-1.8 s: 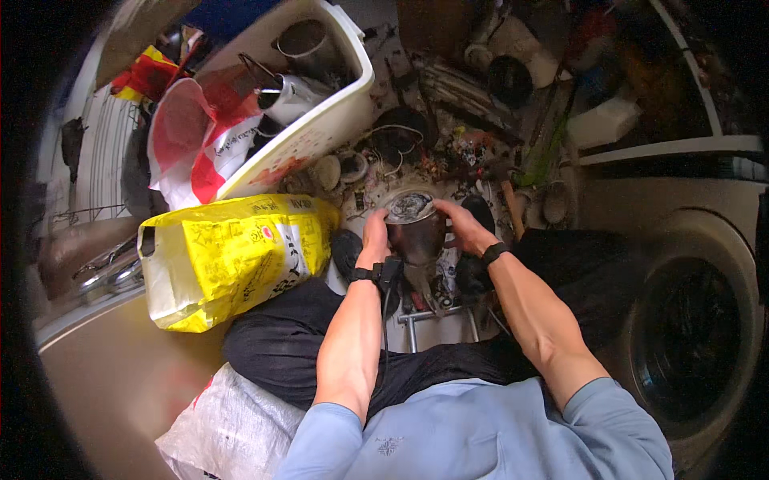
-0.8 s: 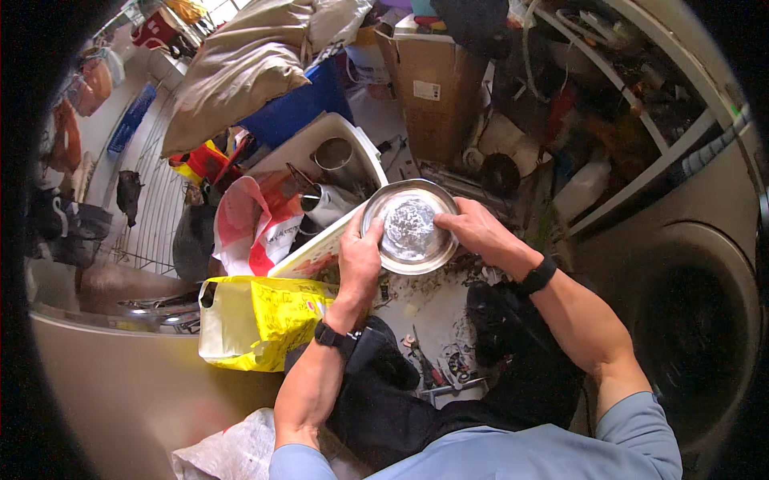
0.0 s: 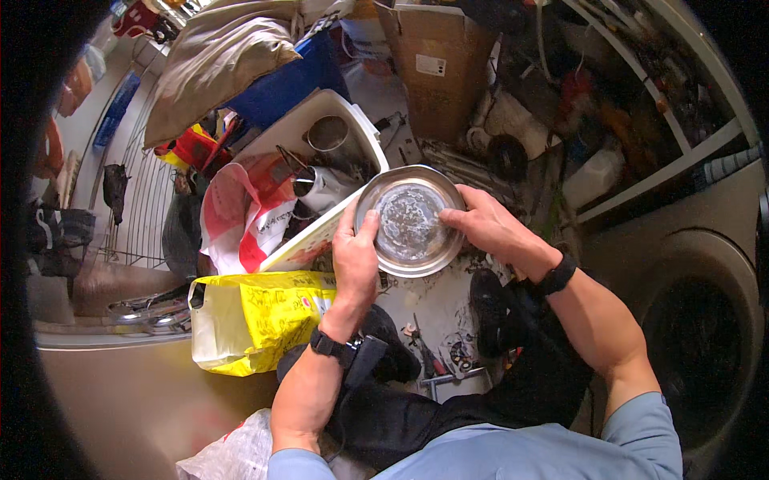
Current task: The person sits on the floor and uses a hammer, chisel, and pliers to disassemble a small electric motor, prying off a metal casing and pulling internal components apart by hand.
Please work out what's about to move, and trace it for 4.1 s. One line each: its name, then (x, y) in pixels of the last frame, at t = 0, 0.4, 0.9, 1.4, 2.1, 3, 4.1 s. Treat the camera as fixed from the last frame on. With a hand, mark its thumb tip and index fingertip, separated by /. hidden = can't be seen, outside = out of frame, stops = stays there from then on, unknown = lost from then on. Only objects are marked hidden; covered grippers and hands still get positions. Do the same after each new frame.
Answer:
stainless steel kettle body: (411, 221) (410, 226) (408, 232) (412, 210) (413, 233) (399, 242) (393, 205)
left hand: (373, 211)/(373, 193) (385, 216)/(377, 196) (357, 205)/(362, 197) (384, 219)/(368, 174) (405, 281)/(397, 233) (393, 285)/(378, 273) (362, 240)/(353, 223)
right hand: (441, 215)/(441, 206) (437, 222)/(436, 214) (442, 183)/(434, 198) (433, 201)/(434, 161) (451, 254)/(448, 229) (441, 257)/(443, 245) (434, 211)/(429, 193)

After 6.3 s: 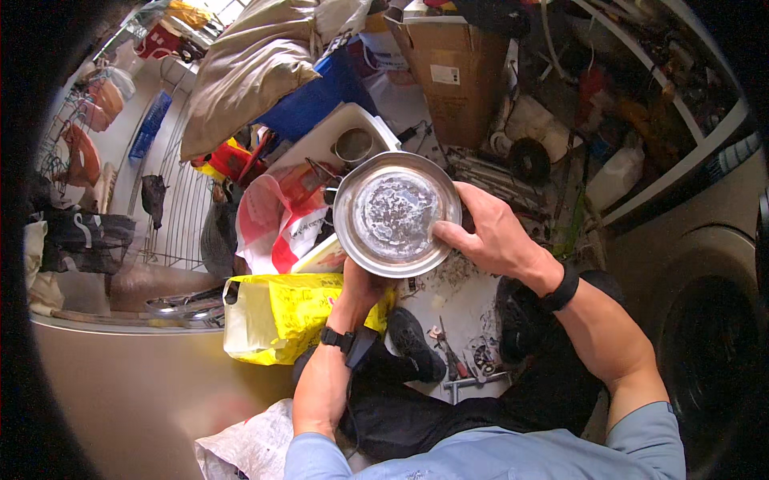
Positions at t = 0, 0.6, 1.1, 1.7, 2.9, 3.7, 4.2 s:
stainless steel kettle body: (398, 215) (409, 211) (412, 210) (415, 208) (413, 204) (394, 196) (400, 199)
left hand: (377, 239)/(393, 225) (363, 224)/(395, 220) (378, 225)/(401, 216) (365, 219)/(407, 220) (355, 222)/(394, 215) (346, 221)/(357, 213) (396, 259)/(376, 240)
right hand: (441, 224)/(444, 188) (434, 240)/(450, 198) (435, 238)/(458, 202) (440, 220)/(464, 203) (435, 216)/(458, 198) (451, 194)/(463, 173) (451, 185)/(439, 194)

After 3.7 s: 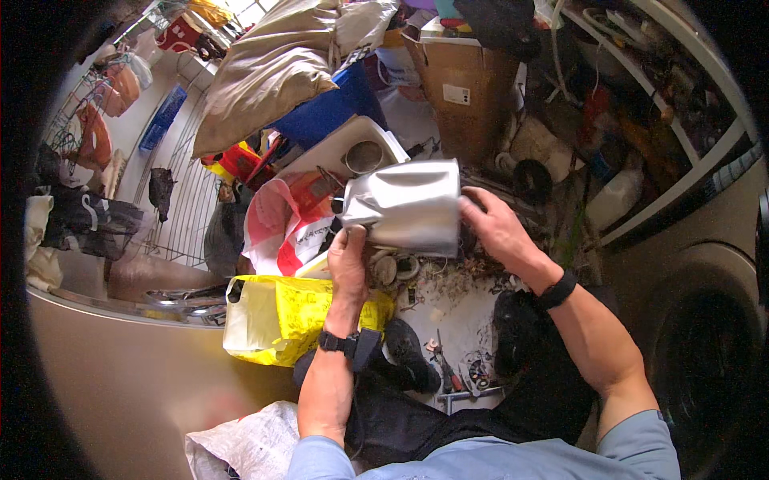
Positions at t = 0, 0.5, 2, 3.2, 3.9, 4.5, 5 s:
stainless steel kettle body: (402, 208) (410, 210) (358, 189) (374, 198) stops
left hand: (356, 228)/(366, 222) (403, 267)/(385, 247) (349, 200)/(335, 199) (370, 209)/(354, 193) (364, 204)/(349, 193) (360, 252)/(353, 235) (348, 267)/(342, 249)
right hand: (457, 208)/(469, 189) (458, 199)/(446, 208) (485, 240)/(497, 227) (471, 279)/(471, 272) (510, 254)/(513, 237) (470, 376)/(472, 376) (480, 350)/(489, 352)

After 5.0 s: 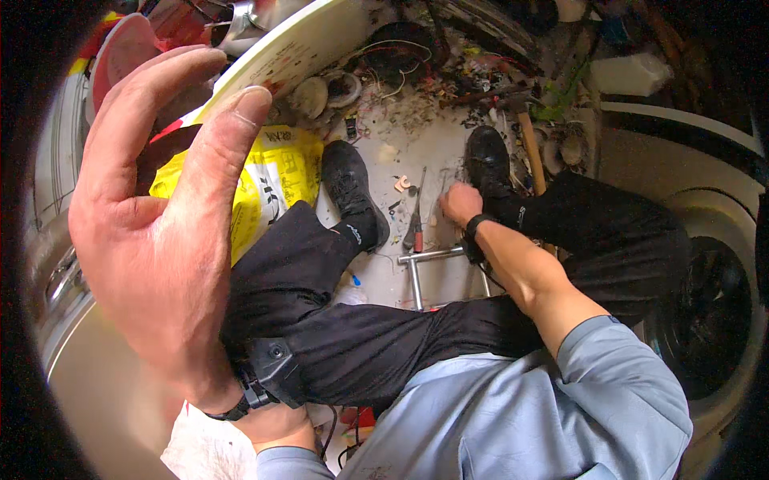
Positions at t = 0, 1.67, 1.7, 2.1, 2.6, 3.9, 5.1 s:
small black switch component: (351, 126) (351, 126) (351, 126) (360, 129) (372, 134) (502, 120) hidden
left hand: (224, 104)/(205, 62) (245, 136)/(221, 90) (246, 135)/(224, 89) (245, 133)/(225, 94) (252, 112)/(222, 86) (430, 112)/(432, 104) (335, 18)/(358, 28)
right hand: (442, 199)/(452, 201) (397, 200)/(397, 196) (399, 201)/(400, 197) (361, 152)/(354, 144) (381, 140)/(383, 139) (502, 118)/(475, 112) (454, 51)/(447, 58)

